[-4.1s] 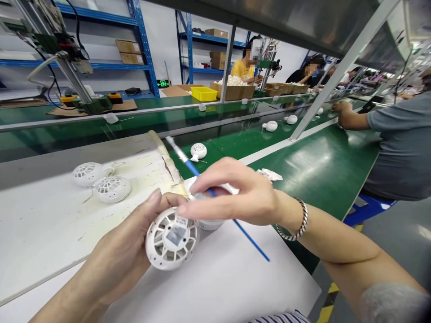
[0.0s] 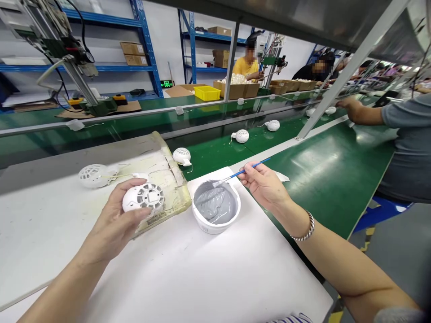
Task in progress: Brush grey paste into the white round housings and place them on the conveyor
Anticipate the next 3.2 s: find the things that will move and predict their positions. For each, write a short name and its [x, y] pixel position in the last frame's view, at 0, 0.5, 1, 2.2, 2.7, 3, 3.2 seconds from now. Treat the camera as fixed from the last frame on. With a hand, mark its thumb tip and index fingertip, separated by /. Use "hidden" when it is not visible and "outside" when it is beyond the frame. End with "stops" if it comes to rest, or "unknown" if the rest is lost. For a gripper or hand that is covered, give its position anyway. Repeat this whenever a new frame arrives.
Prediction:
thin blue paintbrush: [241, 172] [244, 170] [240, 168] [229, 198] [295, 210] [216, 229] [233, 230]
white round housing: [143, 200] [131, 204] hidden [172, 222] [168, 232] [181, 269] [185, 237]
left hand: [154, 205]/[142, 181] [149, 215]/[148, 198] unknown
right hand: [246, 164]/[247, 168] [249, 162]/[249, 166] [247, 160]/[247, 163] [218, 207]/[222, 205] [250, 208]/[223, 212] [199, 243]/[186, 243] [208, 225]/[200, 227]

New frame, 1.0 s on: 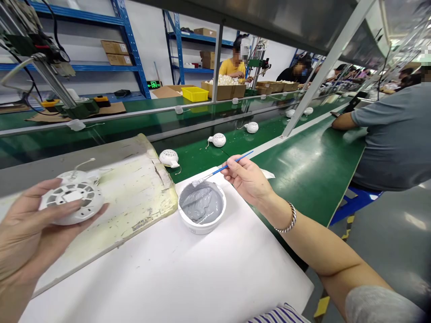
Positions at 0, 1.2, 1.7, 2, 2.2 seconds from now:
thin blue paintbrush: [222, 168] [206, 198] [257, 204] [195, 229] [210, 229]
white round housing: hidden [153, 226] [148, 237] [160, 273] [164, 240]
right hand: [228, 159]/[230, 162] [196, 207]/[198, 205] [220, 206]/[194, 212] [177, 245]/[164, 246] [185, 226]/[179, 229]

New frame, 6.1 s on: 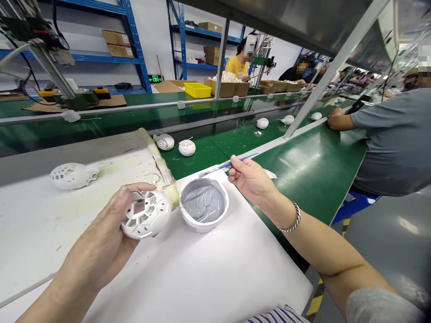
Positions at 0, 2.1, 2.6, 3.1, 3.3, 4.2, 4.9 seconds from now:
thin blue paintbrush: [228, 164] [242, 201] [239, 173] [231, 174] [231, 174] [223, 171] [213, 213]
white round housing: [187, 148] [187, 148] [176, 152] [153, 172] [132, 190] [136, 210] [143, 236]
left hand: [133, 188]/[150, 189] [164, 148]/[154, 142] [184, 153]/[177, 146] unknown
right hand: [232, 154]/[232, 162] [225, 197]/[225, 201] [233, 171]/[238, 173] [230, 170]/[233, 173] [229, 171]/[233, 172] [225, 164]/[227, 168] [193, 223]/[197, 227]

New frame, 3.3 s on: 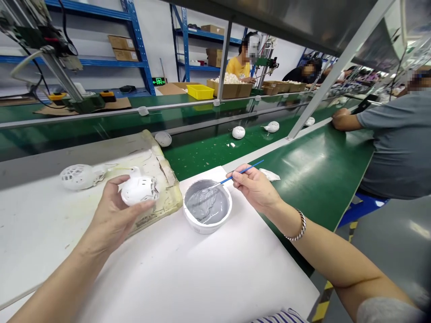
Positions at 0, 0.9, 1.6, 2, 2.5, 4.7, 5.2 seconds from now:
thin blue paintbrush: [234, 176] [226, 173] [217, 215] [254, 260] [197, 232] [265, 171] [244, 199]
white round housing: [162, 139] [162, 139] [162, 139] [162, 139] [162, 139] hidden [116, 148]
white round housing: [138, 191] [142, 211] [149, 237] [144, 242] [157, 284] hidden hidden
left hand: [154, 201]/[131, 177] [152, 202]/[144, 187] [148, 200]/[169, 203] [144, 201]/[166, 205] [149, 221]/[187, 227] [179, 137]/[177, 132] [108, 138]/[117, 139]
right hand: [232, 173]/[236, 174] [228, 166]/[230, 170] [197, 224]/[201, 229] [212, 254]/[211, 273] [181, 249]/[167, 255] [253, 177]/[254, 171] [235, 194]/[230, 202]

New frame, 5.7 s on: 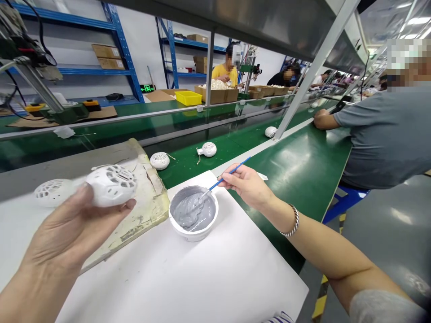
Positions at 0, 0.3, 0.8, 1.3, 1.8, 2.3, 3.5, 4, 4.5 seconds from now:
thin blue paintbrush: [222, 180] [221, 179] [221, 179] [206, 165] [190, 187] [228, 168] [238, 190] [231, 207] [225, 183]
white round housing: [111, 185] [132, 197] [129, 209] [140, 222] [143, 220] [140, 219] hidden hidden hidden
white round housing: [209, 150] [209, 150] [209, 150] [209, 150] [209, 150] [209, 150] [209, 150] [168, 164] [159, 150]
left hand: [107, 183]/[111, 170] [144, 214]/[126, 177] [139, 208]/[126, 186] [130, 197]/[141, 196] [137, 215]/[138, 189] [137, 216]/[136, 192] unknown
right hand: [220, 174]/[225, 175] [221, 171]/[224, 176] [223, 172]/[226, 174] [212, 156]/[216, 160] [183, 188]/[192, 184] [227, 168]/[233, 165] [224, 196]/[223, 196] [222, 207]/[218, 214] [226, 175]/[230, 179]

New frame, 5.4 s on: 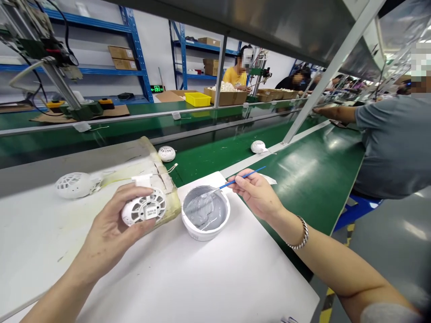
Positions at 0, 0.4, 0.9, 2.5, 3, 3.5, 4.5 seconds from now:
thin blue paintbrush: [233, 182] [225, 171] [200, 190] [208, 246] [246, 204] [253, 195] [232, 182]
white round housing: [166, 153] [166, 153] [166, 153] [166, 153] [166, 153] [166, 153] [126, 161]
white round housing: [144, 207] [153, 222] [133, 240] [168, 258] hidden hidden hidden
left hand: [160, 217]/[148, 193] [146, 193]/[157, 193] [142, 201]/[161, 198] [182, 255]/[178, 219] unknown
right hand: [235, 176]/[239, 178] [231, 164]/[234, 167] [198, 185]/[205, 183] [203, 259]/[188, 265] [237, 199]/[223, 197] [238, 197]/[233, 196] [233, 175]/[234, 179]

